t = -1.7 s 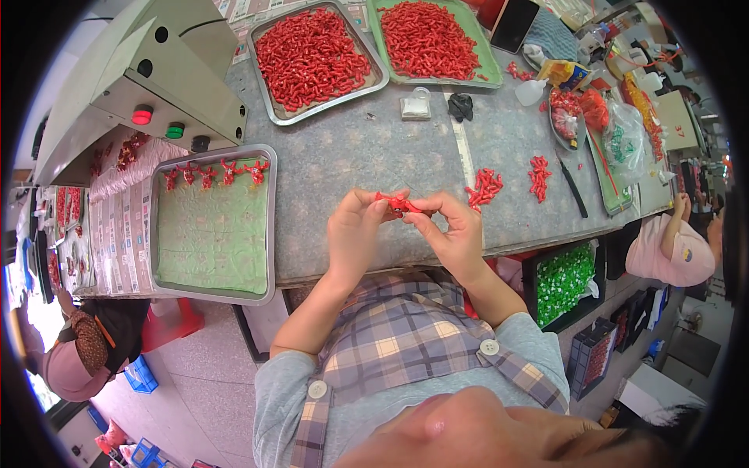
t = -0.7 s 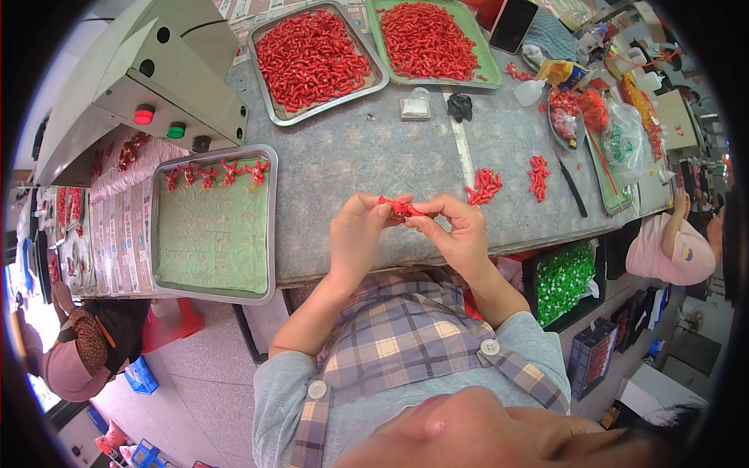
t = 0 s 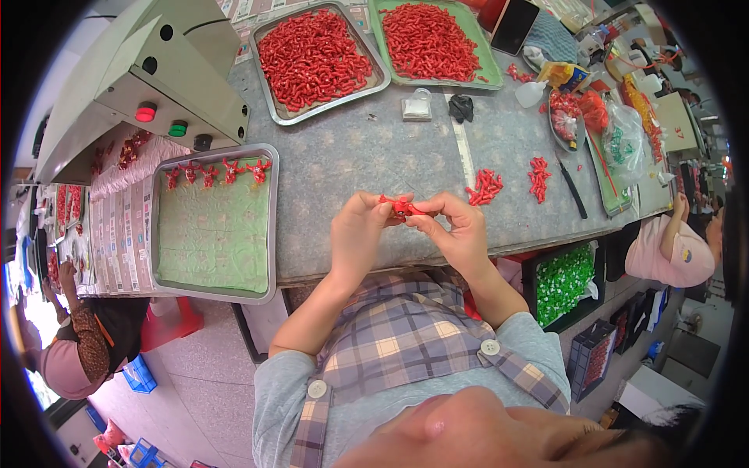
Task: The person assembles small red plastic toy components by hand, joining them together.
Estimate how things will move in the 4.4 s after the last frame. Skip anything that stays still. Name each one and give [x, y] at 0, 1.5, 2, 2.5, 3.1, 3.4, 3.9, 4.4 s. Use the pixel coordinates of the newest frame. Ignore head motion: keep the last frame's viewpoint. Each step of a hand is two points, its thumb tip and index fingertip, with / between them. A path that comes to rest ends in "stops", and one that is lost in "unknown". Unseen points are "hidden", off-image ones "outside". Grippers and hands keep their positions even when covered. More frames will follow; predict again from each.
red toy figure: [401, 207] [213, 189] [165, 203] stops
bunch of red and gold toy bodies: hidden hidden hidden hidden hidden [169, 199] [259, 191] [364, 189]
left hand: [386, 200]/[390, 204] [224, 192]/[218, 183] [162, 160]/[146, 159] [187, 90]/[177, 90] [112, 124]/[120, 113] [135, 170]/[146, 187] [379, 169]/[362, 166] [148, 142]/[116, 159]
right hand: [416, 219]/[415, 209] [371, 191]/[366, 170] [402, 228]/[400, 211] [413, 242]/[405, 232] [396, 240]/[390, 232] [391, 236]/[386, 226] [390, 234]/[386, 224] [398, 231]/[393, 224]

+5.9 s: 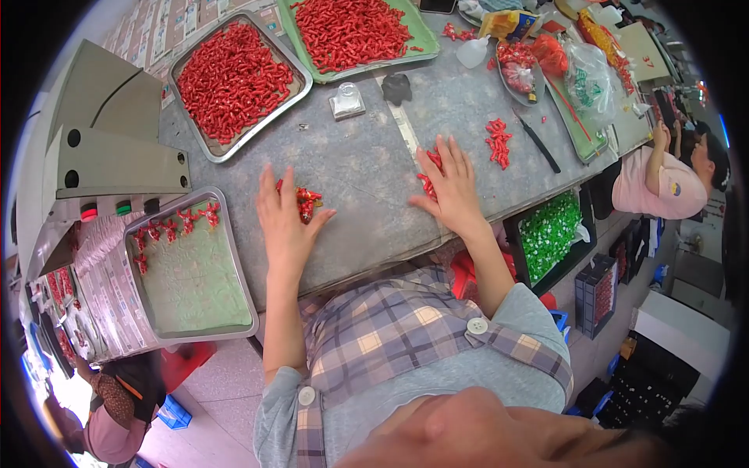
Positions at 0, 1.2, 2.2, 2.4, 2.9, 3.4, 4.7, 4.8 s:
bunch of red and gold toy bodies: [304, 201] [325, 204] stops
red and gold toy body: hidden [315, 183] [331, 205] [333, 207] [299, 199] [299, 196] [330, 200] [330, 202]
small red toy limb: hidden [375, 161] [348, 206] [353, 211] hidden hidden [339, 196] [342, 200]
left hand: [325, 208]/[287, 168] [323, 185]/[310, 184] [348, 208]/[348, 206] [346, 208]/[353, 207] [301, 196]/[315, 199] [298, 194]/[312, 196] [331, 207]/[332, 194] [333, 211]/[330, 200]
right hand: [414, 193]/[424, 150] [372, 166]/[373, 161] [356, 207]/[354, 198] [359, 211]/[356, 203] [360, 76]/[361, 71] [363, 75]/[358, 73] [349, 197]/[346, 185] [352, 201]/[348, 189]

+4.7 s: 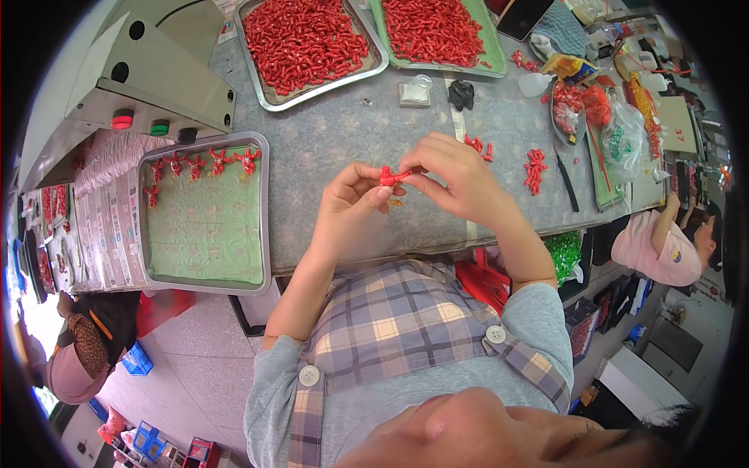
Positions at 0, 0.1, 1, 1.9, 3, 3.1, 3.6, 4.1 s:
red and gold toy body: [387, 178] [388, 180] [400, 196] [407, 214] [412, 228] stops
small red toy limb: [401, 177] [404, 181] [415, 199] [419, 216] hidden hidden hidden [427, 223]
left hand: [388, 185]/[389, 173] [391, 189]/[388, 178] [399, 206]/[397, 189] [407, 220]/[401, 208] [408, 218]/[401, 217] [408, 217]/[401, 216] [409, 212]/[402, 212] [414, 230]/[406, 222]
right hand: [410, 180]/[411, 168] [411, 184]/[414, 173] [426, 201]/[427, 192] [430, 221]/[428, 210] [427, 214]/[426, 205] [427, 213]/[425, 204] [428, 213]/[427, 205] [432, 227]/[434, 218]

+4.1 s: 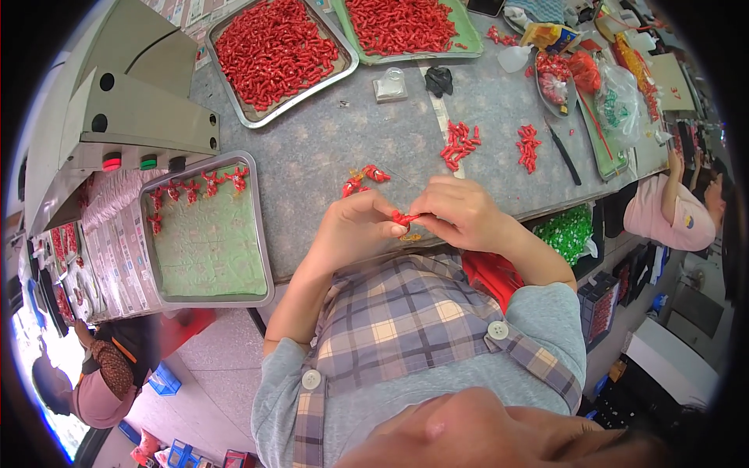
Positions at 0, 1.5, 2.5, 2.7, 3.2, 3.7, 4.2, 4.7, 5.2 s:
red and gold toy body: [401, 221] [396, 219] [393, 214] [395, 212] [385, 195] [392, 181] [380, 176] [384, 193] [369, 175]
small red toy limb: [413, 218] [403, 210] hidden hidden hidden [380, 172] [365, 173] [371, 195] [354, 175]
small red toy limb: hidden hidden hidden hidden hidden hidden [417, 182] [402, 194] [398, 184]
left hand: [403, 226]/[393, 219] [397, 220]/[390, 212] [385, 197]/[403, 201] [382, 190]/[404, 196] [388, 206]/[389, 198] [397, 190]/[393, 174] [392, 184]/[388, 173] [397, 199]/[387, 185] [384, 181]/[375, 170]
right hand: [420, 220]/[419, 212] [410, 212]/[414, 205] [407, 202]/[403, 200] [408, 204]/[412, 203] [438, 170]/[438, 165] [523, 122]/[526, 120] [414, 170]/[413, 160] [407, 190]/[399, 172] [403, 195]/[394, 174]

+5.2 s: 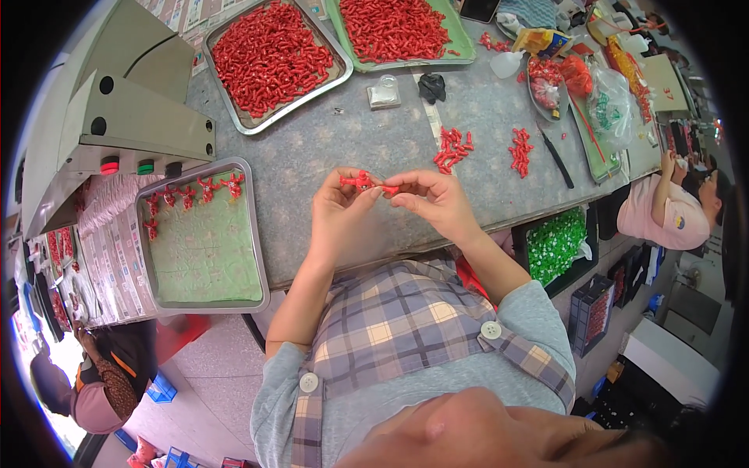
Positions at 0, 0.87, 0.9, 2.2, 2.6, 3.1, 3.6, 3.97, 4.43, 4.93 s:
red and gold toy body: [363, 181] [350, 175] [350, 174] [353, 173] [357, 180] [369, 186] [385, 182] [388, 183] [392, 186] [393, 187]
small red toy limb: [348, 181] [336, 172] [336, 171] [337, 174] [342, 183] [353, 188] [369, 177] [371, 178] stops
small red toy limb: [391, 190] hidden hidden [381, 161] [378, 173] [388, 185] [402, 178] [403, 184] stops
left hand: [378, 187]/[368, 176] [360, 181]/[357, 173] [360, 181]/[357, 173] [356, 179]/[351, 170] [367, 186]/[356, 171] [374, 196]/[365, 180] [370, 181]/[371, 174] [368, 180]/[372, 177] [372, 185]/[374, 182] [374, 185]/[374, 184]
right hand: [397, 201]/[387, 180] [398, 81]/[399, 75] [398, 81]/[399, 75] [386, 169]/[380, 157] [380, 179]/[378, 168] [387, 192]/[386, 181] [402, 184]/[401, 176] [402, 191]/[402, 181] stops

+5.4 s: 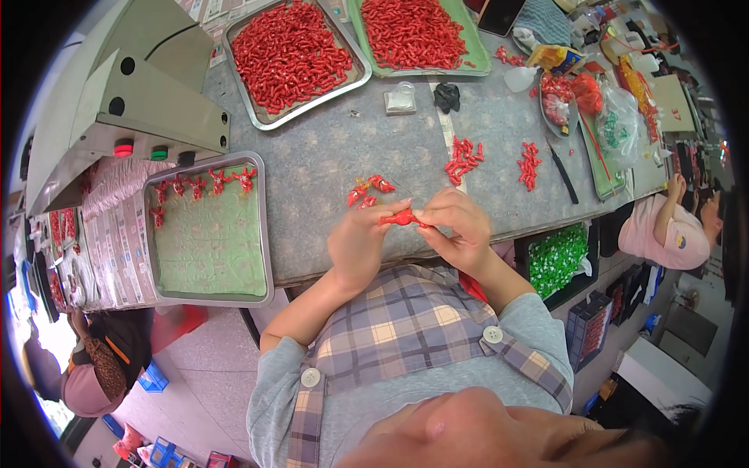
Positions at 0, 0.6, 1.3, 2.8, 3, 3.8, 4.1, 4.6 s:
red and gold toy body: [404, 218] [410, 204] [410, 202] [411, 200] [410, 200] [410, 201] [412, 195] [402, 189]
small red toy limb: [387, 220] [394, 200] [395, 194] [395, 193] [395, 193] [395, 194] [399, 188] [390, 178]
small red toy limb: [421, 222] [426, 206] hidden [424, 201] [423, 202] [423, 201] [424, 195] [416, 191]
left hand: [392, 218]/[391, 212] [392, 202]/[390, 199] [394, 200]/[391, 196] [392, 196]/[391, 193] [393, 198]/[392, 194] [394, 199]/[391, 195] [397, 198]/[394, 184] [400, 202]/[396, 178]

